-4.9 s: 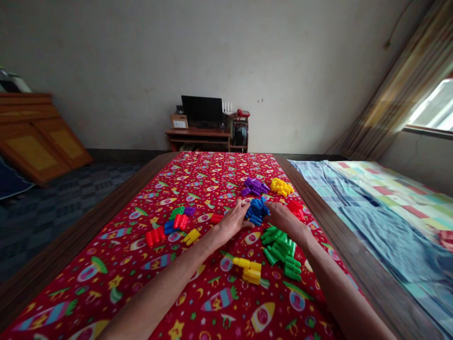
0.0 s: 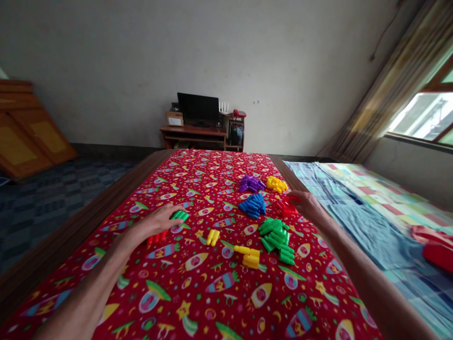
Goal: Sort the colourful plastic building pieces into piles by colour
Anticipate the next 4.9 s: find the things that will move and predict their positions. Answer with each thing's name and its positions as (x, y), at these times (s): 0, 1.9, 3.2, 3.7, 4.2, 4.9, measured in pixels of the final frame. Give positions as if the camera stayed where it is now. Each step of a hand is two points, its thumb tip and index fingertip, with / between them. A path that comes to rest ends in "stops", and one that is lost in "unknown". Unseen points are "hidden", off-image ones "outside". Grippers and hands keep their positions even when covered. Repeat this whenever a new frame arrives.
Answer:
red plastic building piece: (157, 238) (143, 249) hidden hidden hidden hidden
left hand: (181, 220)/(184, 212) (163, 200)/(167, 206) (168, 206)/(168, 207) (166, 206)/(169, 207) (210, 243)/(217, 227) (238, 266)/(248, 242)

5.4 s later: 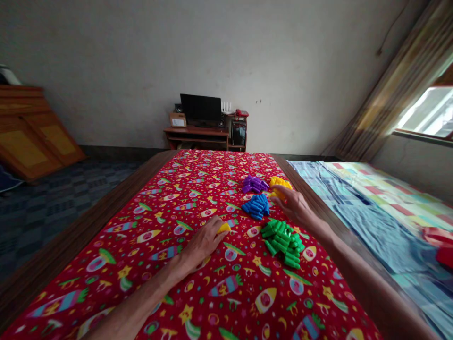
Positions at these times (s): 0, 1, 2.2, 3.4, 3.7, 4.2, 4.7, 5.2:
yellow plastic building piece: (224, 229) (224, 227) (211, 227) hidden hidden hidden hidden hidden
left hand: (225, 231)/(226, 231) (222, 230)/(225, 226) (215, 223)/(221, 214) (221, 223)/(224, 211) (221, 224)/(227, 218) (222, 224)/(229, 223) (209, 219)/(217, 219) (205, 233)/(217, 227)
right hand: (275, 202)/(272, 189) (285, 169)/(285, 177) (284, 173)/(286, 179) (281, 173)/(281, 174) (280, 179)/(282, 179) (282, 177)/(286, 186) (195, 293)/(205, 295) (194, 298)/(203, 295)

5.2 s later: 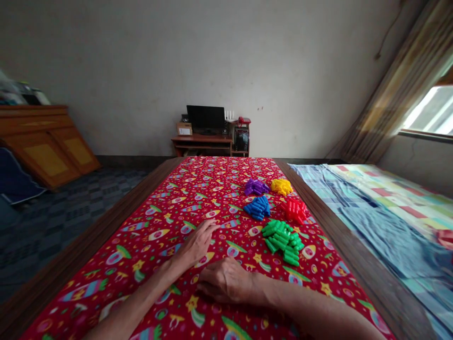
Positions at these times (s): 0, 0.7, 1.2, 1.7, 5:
right hand: (199, 290)/(207, 288) (214, 245)/(218, 248) (215, 246)/(218, 249) (216, 246)/(217, 249) (252, 200)/(245, 200)

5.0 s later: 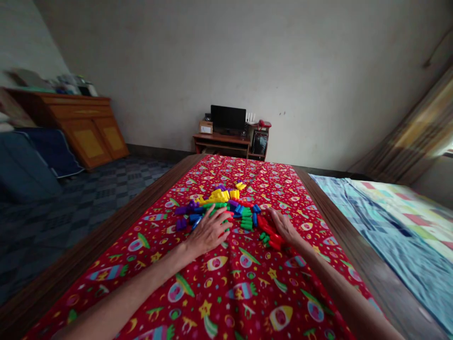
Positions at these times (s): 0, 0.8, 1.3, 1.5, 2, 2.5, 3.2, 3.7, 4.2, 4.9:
pile of mixed-colour building pieces: (226, 212) (200, 216) (197, 220) (202, 221) (200, 225) (199, 230) (199, 226) (196, 227) (203, 228) (204, 243)
left hand: (230, 232)/(231, 230) (233, 253)/(236, 247) (181, 209)/(183, 197) (180, 210)/(179, 199) (191, 190)/(192, 186) (203, 193)/(208, 192) (197, 231)/(203, 213) (176, 206)/(180, 201) unknown
right hand: (273, 208)/(263, 207) (238, 175)/(236, 181) (204, 199)/(200, 198) (235, 198)/(233, 193) (224, 184)/(220, 184) (204, 193)/(201, 199) (211, 232)/(204, 210) (211, 214)/(211, 204) (239, 208)/(235, 206) (208, 259)/(201, 231)

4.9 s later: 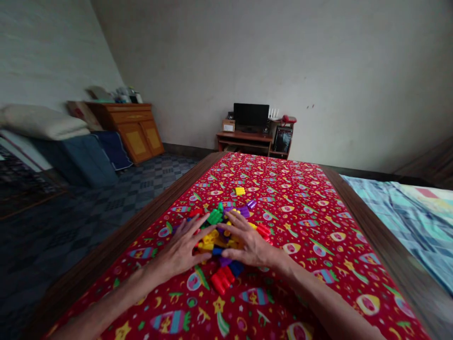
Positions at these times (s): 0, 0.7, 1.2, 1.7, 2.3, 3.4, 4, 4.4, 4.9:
pile of mixed-colour building pieces: (221, 238) (239, 233) (241, 232) (255, 237) (263, 243) (265, 224) (257, 228) (261, 237) (259, 239)
left hand: (208, 253)/(214, 228) (216, 200)/(220, 189) (227, 194)/(234, 193) (261, 189)/(260, 184) (223, 271)/(231, 227) (299, 271)/(298, 269) (240, 191)/(242, 189) (248, 189)/(255, 187) (257, 195)/(265, 203)
right hand: (224, 255)/(219, 227) (265, 206)/(260, 208) (289, 201)/(286, 203) (303, 194)/(290, 199) (304, 193)/(287, 200) (295, 195)/(281, 198) (278, 197)/(275, 206) (280, 195)/(276, 204) (277, 201)/(272, 208)

